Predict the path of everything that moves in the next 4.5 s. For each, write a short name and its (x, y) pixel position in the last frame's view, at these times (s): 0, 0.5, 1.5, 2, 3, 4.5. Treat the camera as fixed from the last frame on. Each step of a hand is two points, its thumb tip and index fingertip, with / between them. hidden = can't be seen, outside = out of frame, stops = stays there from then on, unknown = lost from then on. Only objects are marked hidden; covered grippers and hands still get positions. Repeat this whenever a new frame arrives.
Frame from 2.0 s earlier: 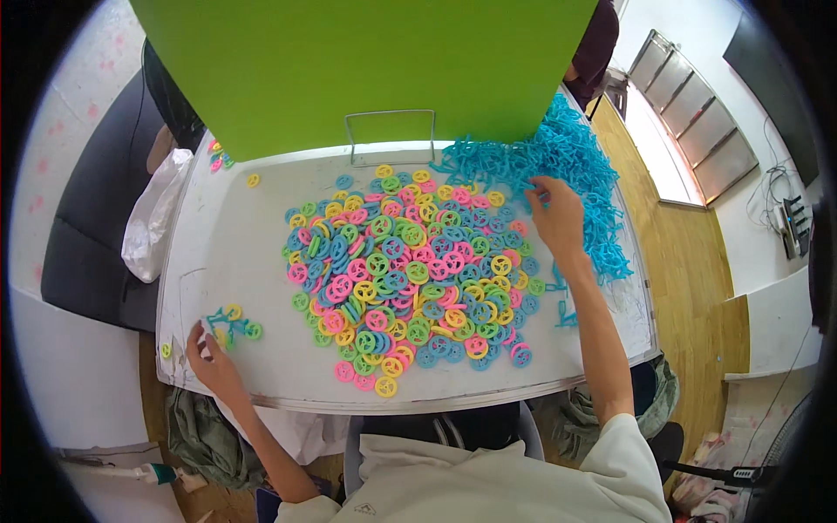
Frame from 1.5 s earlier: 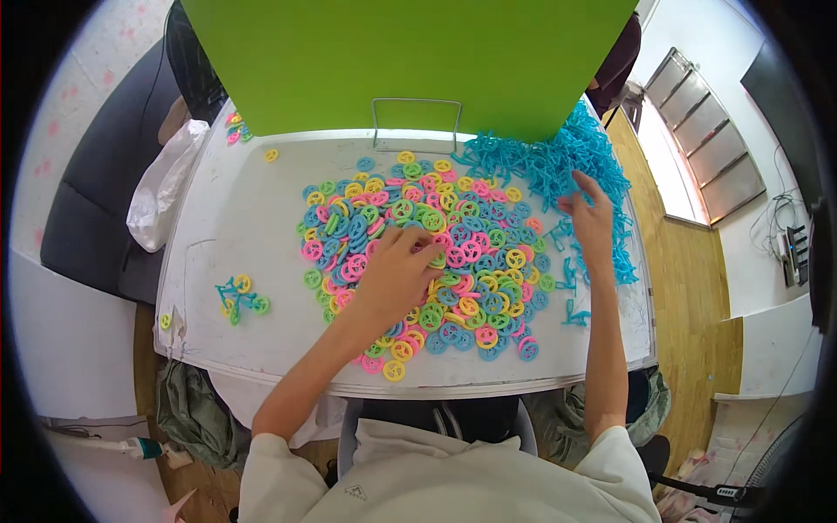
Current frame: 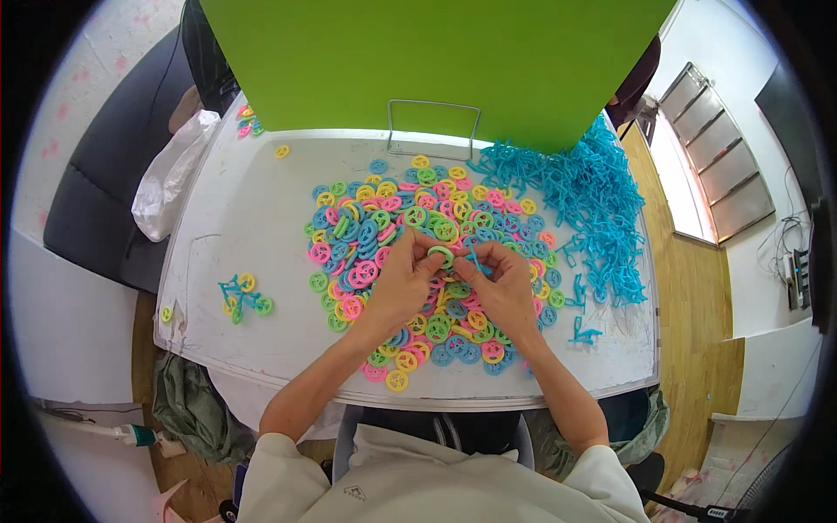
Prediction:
blue toy bicycle frame: (476, 259) (469, 254) (471, 258) (450, 275) (488, 248) (491, 241)
green toy wheel: (441, 256) (443, 246) (448, 252) (443, 286) hidden hidden
left hand: (438, 252)/(436, 248) (442, 246)/(439, 232) (440, 248)/(447, 238) (439, 234)/(447, 226) (444, 240)/(445, 232) (452, 244)/(467, 232)
right hand: (454, 262)/(456, 254) (459, 258)/(465, 242) (461, 262)/(467, 254) (462, 284)/(454, 255) (480, 255)/(483, 244) (479, 249)/(484, 251)

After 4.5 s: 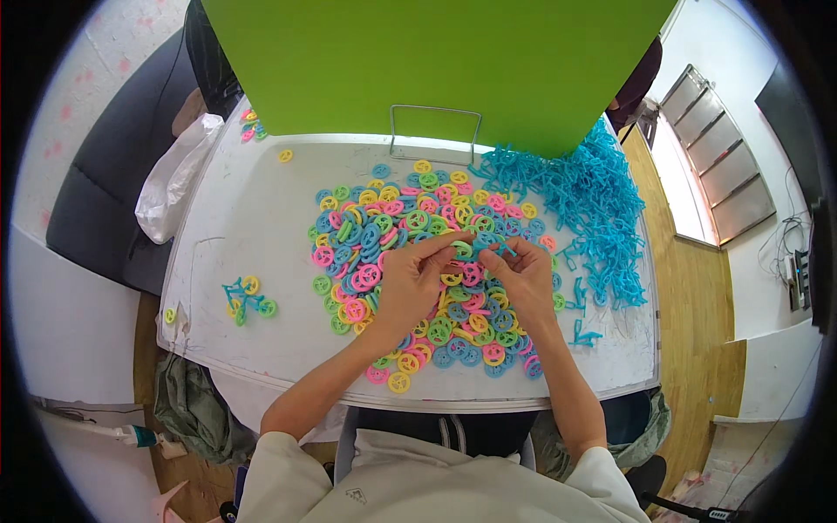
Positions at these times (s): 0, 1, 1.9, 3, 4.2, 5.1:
blue toy bicycle frame: (492, 245) (488, 254) (253, 297) (257, 306) stops
blue toy bicycle frame: (570, 254) (570, 254) (577, 254) (493, 245) (496, 248) (488, 255)
green toy wheel: hidden (512, 274) (270, 306) (277, 310) stops
green toy wheel: (462, 250) (460, 252) (244, 312) (251, 325) stops
green toy wheel: hidden hidden hidden (438, 249) (462, 251) (462, 253)
left hand: (453, 248)/(467, 236) (450, 251)/(464, 234) (246, 301)/(242, 289) (439, 254)/(435, 236) (451, 257)/(455, 238) (454, 261)/(454, 246)
right hand: (480, 252)/(485, 255) (483, 257)/(492, 252) (580, 253)/(582, 246) (483, 249)/(479, 239) (478, 254)/(480, 245) (485, 251)/(479, 247)

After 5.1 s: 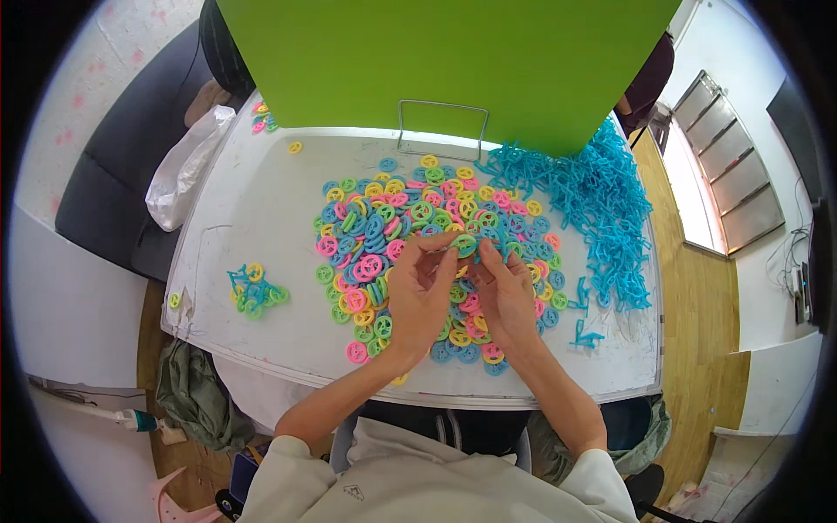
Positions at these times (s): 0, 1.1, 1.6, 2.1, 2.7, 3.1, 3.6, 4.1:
blue toy bicycle frame: (489, 248) (498, 243) (522, 223) (487, 245) (480, 250) (475, 254) (476, 246) (486, 252)
green toy wheel: (464, 246) (464, 250) (512, 251) hidden hidden hidden hidden hidden
green toy wheel: hidden hidden hidden (374, 278) (445, 249) (442, 248) (449, 244) (459, 245)
left hand: (456, 253)/(456, 238) (465, 261)/(456, 239) (392, 270)/(383, 242) (383, 285)/(381, 267) (444, 253)/(445, 242) (442, 251)/(441, 245) (445, 247)/(449, 234) (451, 247)/(459, 227)
right hand: (487, 245)/(482, 241) (488, 247)/(488, 240) (521, 226)/(509, 215) (477, 251)/(469, 237) (467, 259)/(463, 243) (462, 263)/(460, 250) (470, 255)/(470, 239) (476, 253)/(479, 245)

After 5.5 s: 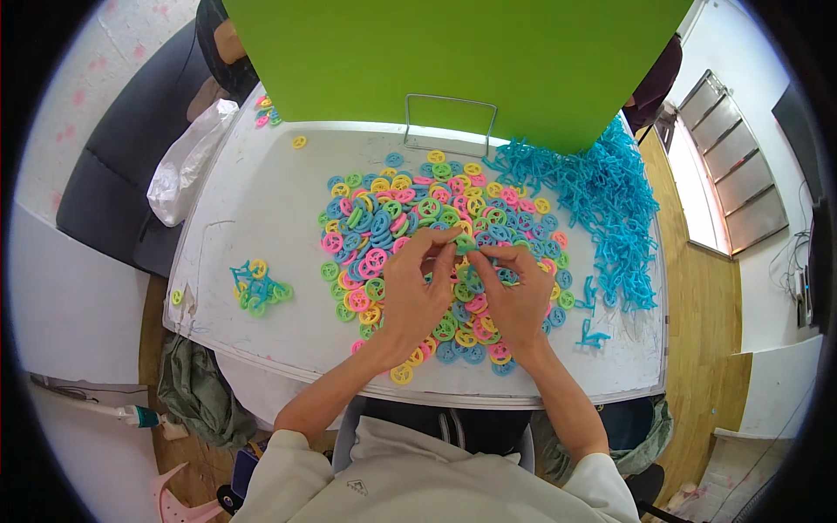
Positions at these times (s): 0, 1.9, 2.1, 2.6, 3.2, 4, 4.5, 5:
blue toy bicycle frame: (485, 252) (247, 313) stops
blue toy bicycle frame: (591, 337) (547, 261) (524, 245) (505, 245) (499, 259) (509, 235) (500, 247) (494, 249)
green toy wheel: hidden (369, 289) (374, 284) (482, 249) (466, 233) (472, 240) (463, 244) (471, 241)
left hand: (450, 248)/(458, 233) (383, 293)/(376, 281) (384, 291)/(380, 277) (487, 249)/(481, 237) (462, 224)/(464, 223) (471, 231)/(470, 233) (464, 245)/(459, 237) (465, 236)/(467, 227)
right hand: (476, 258)/(486, 252) (543, 269)/(553, 252) (508, 245)/(514, 228) (498, 238)/(501, 229) (482, 265)/(484, 245) (499, 243)/(492, 229) (489, 253)/(484, 242) (487, 254)/(491, 236)

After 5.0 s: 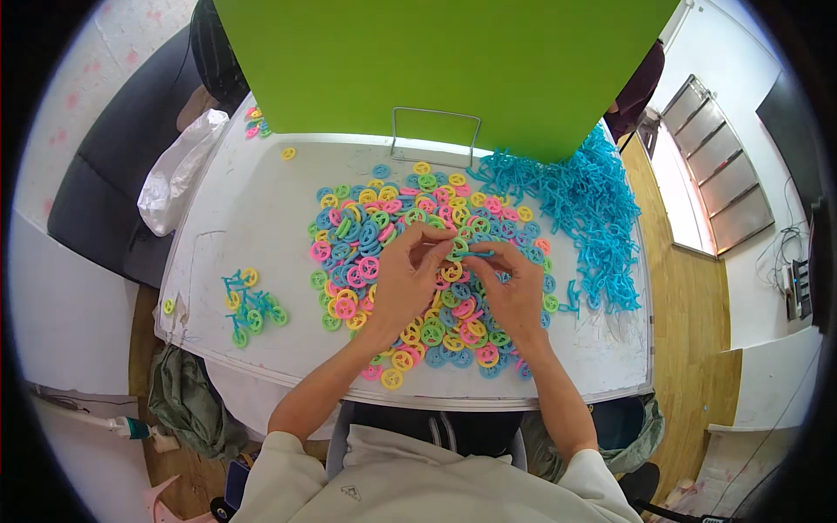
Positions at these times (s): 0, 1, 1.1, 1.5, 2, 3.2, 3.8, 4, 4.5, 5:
blue toy bicycle frame: (479, 255) (481, 259) (480, 259) (479, 260) (466, 264) (467, 257) (469, 261) (468, 268) (480, 257) (480, 254)
green toy wheel: (456, 248) (457, 254) (455, 254) (456, 254) (452, 269) (444, 254) hidden hidden hidden hidden
green toy wheel: hidden hidden hidden hidden hidden hidden (438, 255) (437, 256) (448, 255) (459, 255)
left hand: (450, 243)/(452, 235) (449, 248)/(454, 243) (448, 247)/(453, 243) (446, 248)/(450, 245) (436, 245)/(436, 242) (417, 254)/(414, 249) (443, 253)/(440, 249) (444, 253)/(438, 253) (450, 257)/(453, 252) (446, 253)/(462, 238)
right hand: (472, 261)/(475, 243) (469, 261)/(473, 252) (469, 260)/(473, 254) (466, 260)/(474, 250) (468, 269)/(466, 248) (472, 264)/(475, 252) (473, 269)/(474, 257) (471, 274)/(466, 261) (472, 263)/(474, 259) (476, 259)/(476, 254)

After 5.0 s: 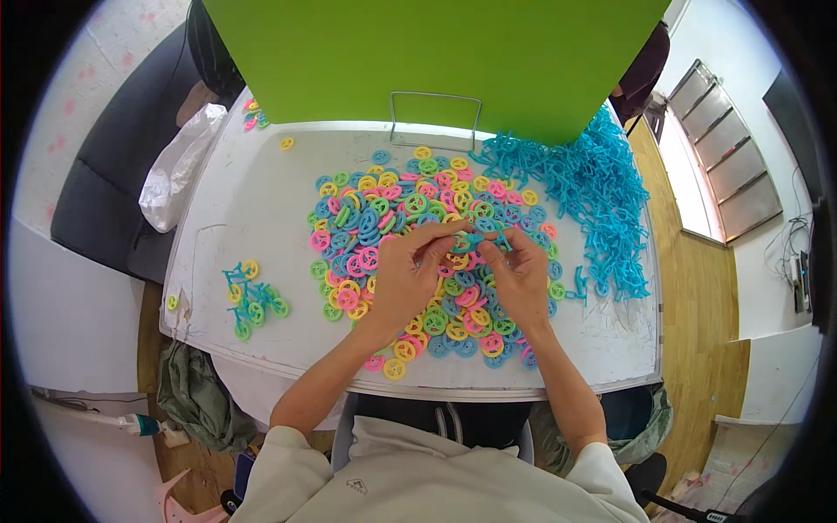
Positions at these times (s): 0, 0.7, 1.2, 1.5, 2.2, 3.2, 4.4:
blue toy bicycle frame: (484, 241) (486, 244) (493, 249) (494, 246) (248, 282) (258, 295) (258, 295)
blue toy bicycle frame: (578, 286) (578, 286) (578, 286) (578, 286) (576, 281) (516, 254) (480, 243)
green toy wheel: (462, 242) (466, 247) (472, 248) (469, 248) (228, 294) hidden hidden
green toy wheel: hidden hidden hidden hidden hidden (331, 299) (450, 247)
left hand: (448, 240)/(465, 223) (449, 246)/(465, 227) (454, 252)/(468, 228) (451, 245)/(466, 231) (238, 288)/(232, 272) (338, 310)/(328, 289) (440, 242)/(446, 233)
right hand: (480, 246)/(480, 240) (483, 244)/(474, 250) (496, 238)/(485, 249) (489, 246)/(493, 243) (580, 291)/(582, 268) (520, 260)/(522, 234) (470, 253)/(470, 240)

